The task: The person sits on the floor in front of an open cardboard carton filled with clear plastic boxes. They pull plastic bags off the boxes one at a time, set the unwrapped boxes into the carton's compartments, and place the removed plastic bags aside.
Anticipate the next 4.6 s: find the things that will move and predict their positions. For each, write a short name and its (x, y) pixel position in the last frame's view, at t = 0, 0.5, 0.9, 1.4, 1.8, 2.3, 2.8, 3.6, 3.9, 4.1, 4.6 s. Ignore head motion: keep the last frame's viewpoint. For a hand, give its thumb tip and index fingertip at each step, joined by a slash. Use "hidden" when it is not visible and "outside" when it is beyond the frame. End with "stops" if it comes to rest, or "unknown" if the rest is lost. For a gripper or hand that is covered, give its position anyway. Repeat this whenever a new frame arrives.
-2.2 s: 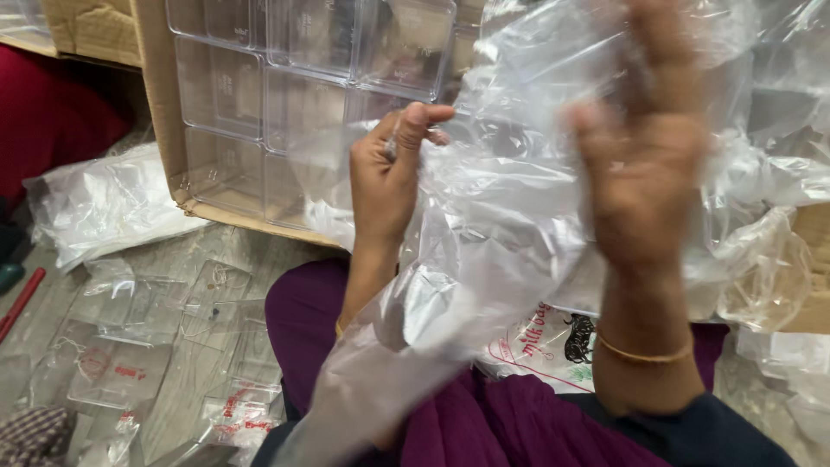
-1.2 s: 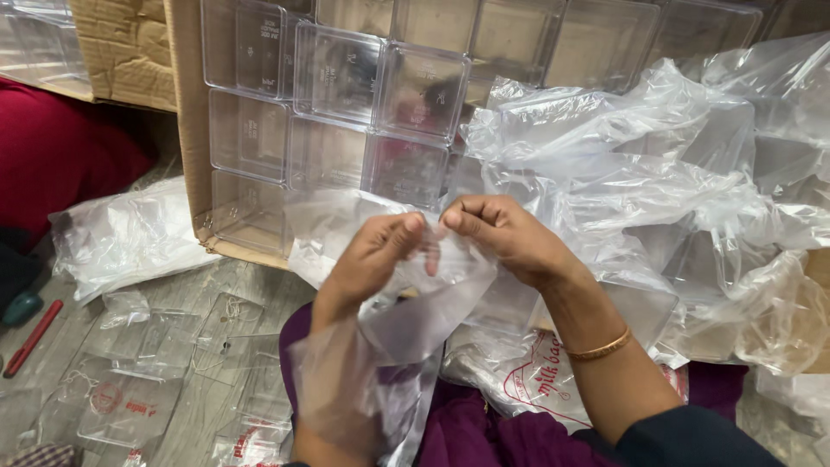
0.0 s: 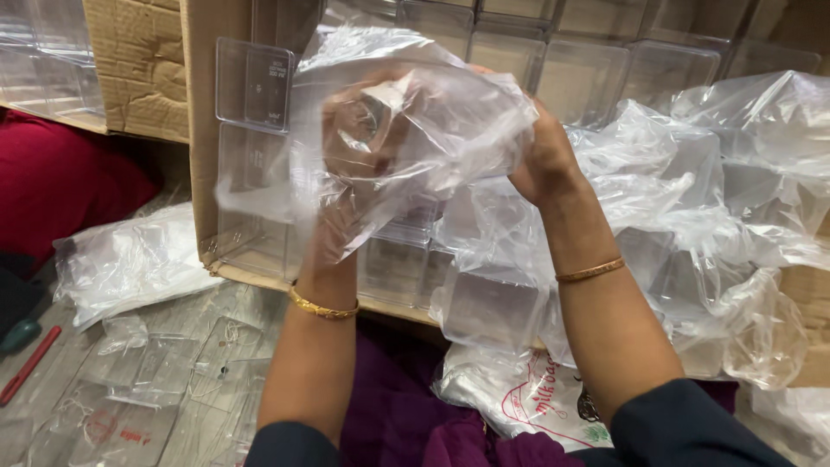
clear plastic box: (434, 143) (456, 249) (521, 136) (485, 122) stops
clear plastic box: (340, 107) (340, 107) (340, 107) (340, 107) (340, 107) (340, 107) (346, 103) (351, 178) (375, 214) (370, 276) (410, 284)
thin translucent plastic bag: (415, 136) (437, 263) (514, 141) (494, 113) stops
thin translucent plastic bag: (241, 167) (234, 196) (265, 184) (315, 229) (368, 217) (381, 237) (339, 134) (348, 178) (368, 208) (359, 263) (409, 253)
thin translucent plastic bag: hidden hidden hidden hidden hidden hidden (211, 159) (238, 224) (242, 224) (234, 209) (218, 133)
left hand: (418, 105)/(424, 95) (419, 87)/(425, 113) (414, 118)/(422, 113) (404, 109)/(441, 119) (419, 156)/(426, 139) (357, 180)/(370, 199) (295, 69)/(299, 42) (312, 147)/(321, 146) (331, 123)/(337, 140) (371, 136)/(365, 137) (345, 113)/(376, 114)
right hand: (511, 87)/(484, 70) (510, 135)/(456, 130) (620, 79)/(566, 86) (511, 170)/(583, 99) (450, 171)/(444, 170) (444, 175)/(444, 195) (402, 65)/(385, 44) (395, 123)/(395, 132) (405, 144)/(369, 162) (385, 205)/(362, 211) (388, 190)/(400, 120)

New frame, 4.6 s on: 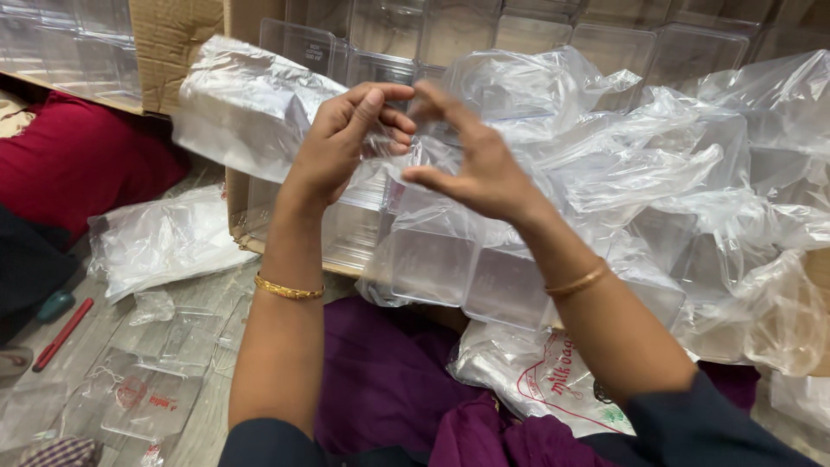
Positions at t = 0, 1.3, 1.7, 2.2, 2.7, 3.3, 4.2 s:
clear plastic box: (298, 47) (326, 61) (351, 100) (373, 149) (475, 342) (581, 372) (581, 372)
thin translucent plastic bag: (253, 110) (335, 111) (359, 118) (377, 155) (461, 292) (557, 294) (551, 307)
left hand: (374, 94)/(403, 97) (277, 41)/(273, 51) (289, 48)/(308, 54) (320, 103)/(333, 114) (472, 107)/(461, 141) (543, 208)/(542, 165) (532, 218)/(540, 171)
right hand: (414, 169)/(427, 101) (371, 20)/(365, 15) (405, 40)/(400, 42) (413, 86)/(410, 88) (514, 220)/(476, 224) (583, 265)/(589, 254) (571, 283)/(563, 271)

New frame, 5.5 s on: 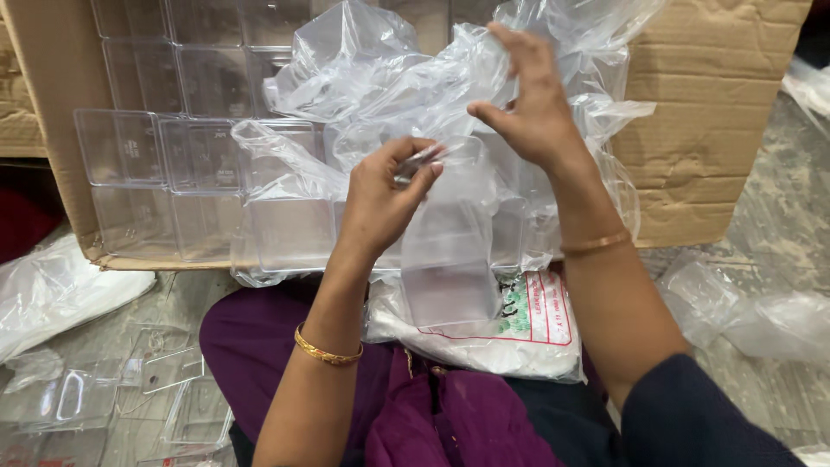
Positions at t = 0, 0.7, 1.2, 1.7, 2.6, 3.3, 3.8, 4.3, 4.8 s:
clear plastic box: (449, 279) (454, 276) (442, 266) (438, 243) (446, 237) (454, 237) (474, 228) (622, 293) (687, 386)
thin translucent plastic bag: (449, 240) (459, 231) (442, 225) (438, 199) (449, 192) (460, 198) (479, 205) (620, 250) (707, 361)
bunch of bagged clear boxes: (415, 97) (411, 125) (429, 133) (422, 126) (442, 133) (482, 139) (499, 143) (729, 183) (778, 310)
left hand: (438, 165)/(438, 152) (370, 89)/(364, 56) (445, 132)/(446, 96) (408, 101)/(399, 82) (438, 80)/(437, 62) (477, 71)/(474, 51) (528, 82)/(532, 52) (678, 46)/(691, 1) (622, 184)/(641, 164)
right hand: (476, 102)/(487, 59) (491, 143)/(495, 133) (467, 114)/(467, 96) (478, 74)/(476, 67) (542, 116)/(546, 98) (546, 55)/(533, 34) (508, 81)/(513, 68) (744, 85)/(770, 73) outside

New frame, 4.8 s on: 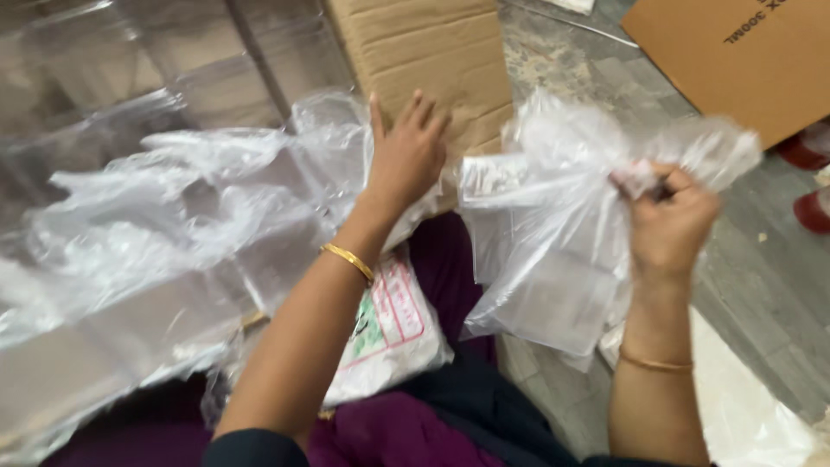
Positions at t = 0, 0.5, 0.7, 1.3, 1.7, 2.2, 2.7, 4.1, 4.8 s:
bunch of bagged clear boxes: (571, 221) (556, 208) (550, 158) (521, 87) (542, 94) stops
bunch of bagged clear boxes: (195, 233) (195, 233) (195, 233) (195, 233) (195, 233) (195, 233) (257, 214) (261, 213) (271, 220)
left hand: (436, 144)/(444, 119) (437, 182)/(438, 161) (446, 196)/(443, 169) (457, 198)/(452, 172) (460, 175)/(464, 153) (271, 130)/(242, 80) (329, 121)/(323, 110) (275, 175)/(264, 147) (282, 185)/(264, 171)
right hand: (615, 173)/(628, 168) (570, 181)/(581, 182) (566, 134)/(576, 131) (520, 82)/(534, 71) (515, 51)/(521, 38) (417, 160)/(406, 149) (347, 131)/(335, 95) (327, 144)/(315, 134) (326, 150)/(314, 140)

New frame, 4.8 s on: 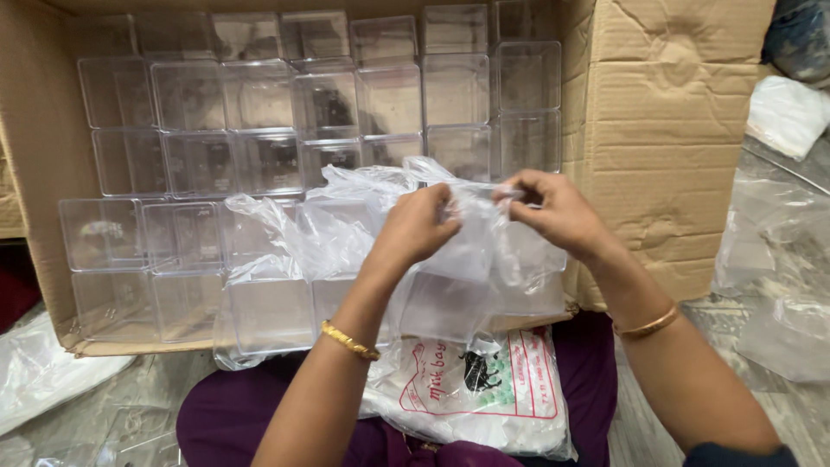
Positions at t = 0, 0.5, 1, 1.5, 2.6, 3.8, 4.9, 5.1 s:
clear plastic box: (272, 311) (272, 311) (272, 311) (272, 311) (272, 311) (370, 156) hidden hidden
thin translucent plastic bag: (270, 269) (270, 269) (270, 269) (270, 269) (270, 269) (371, 149) hidden hidden
bunch of bagged clear boxes: (447, 253) (449, 252) (443, 253) (436, 254) (421, 247) (421, 234) (454, 231) (465, 224)
left hand: (452, 224)/(442, 208) (426, 199)/(421, 180) (381, 199)/(394, 185) (405, 184)/(408, 185) (322, 202)/(308, 162) (451, 202)/(454, 180) (441, 186)/(466, 176) (409, 166)/(426, 150)
right hand: (505, 209)/(496, 198) (489, 222)/(492, 218) (486, 230)/(487, 220) (478, 221)/(483, 213) (454, 220)/(457, 211) (445, 215)/(440, 199) (489, 219)/(496, 205) (500, 218)/(510, 201)

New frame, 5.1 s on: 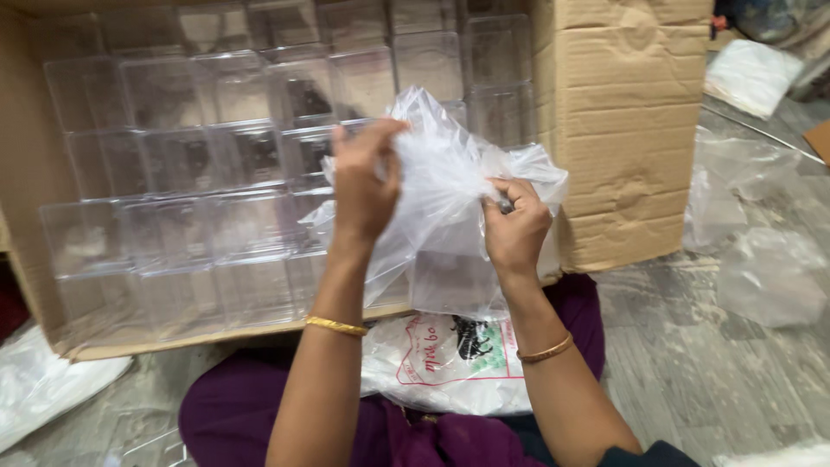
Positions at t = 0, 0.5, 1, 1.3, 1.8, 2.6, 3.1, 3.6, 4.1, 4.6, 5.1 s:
bunch of bagged clear boxes: (447, 201) (628, 175) (745, 273) (713, 245) (657, 166) (704, 192) stops
left hand: (388, 149)/(404, 132) (469, 111)/(477, 90) (563, 144)/(584, 105) (573, 143)/(573, 119) (589, 151)/(586, 118) (616, 120)/(634, 112) (364, 213)/(358, 182) (357, 230)/(335, 202) (356, 231)/(335, 219) (351, 236)/(332, 234) (345, 241)/(329, 244)
right hand: (482, 194)/(490, 177) (705, 159)/(727, 139) outside (751, 231)/(763, 224) (659, 149)/(673, 141) (537, 93)/(586, 40) (438, 200)/(464, 159) (422, 217)/(434, 189) (421, 218)/(431, 196) (419, 222)/(429, 200) (403, 245)/(416, 207)

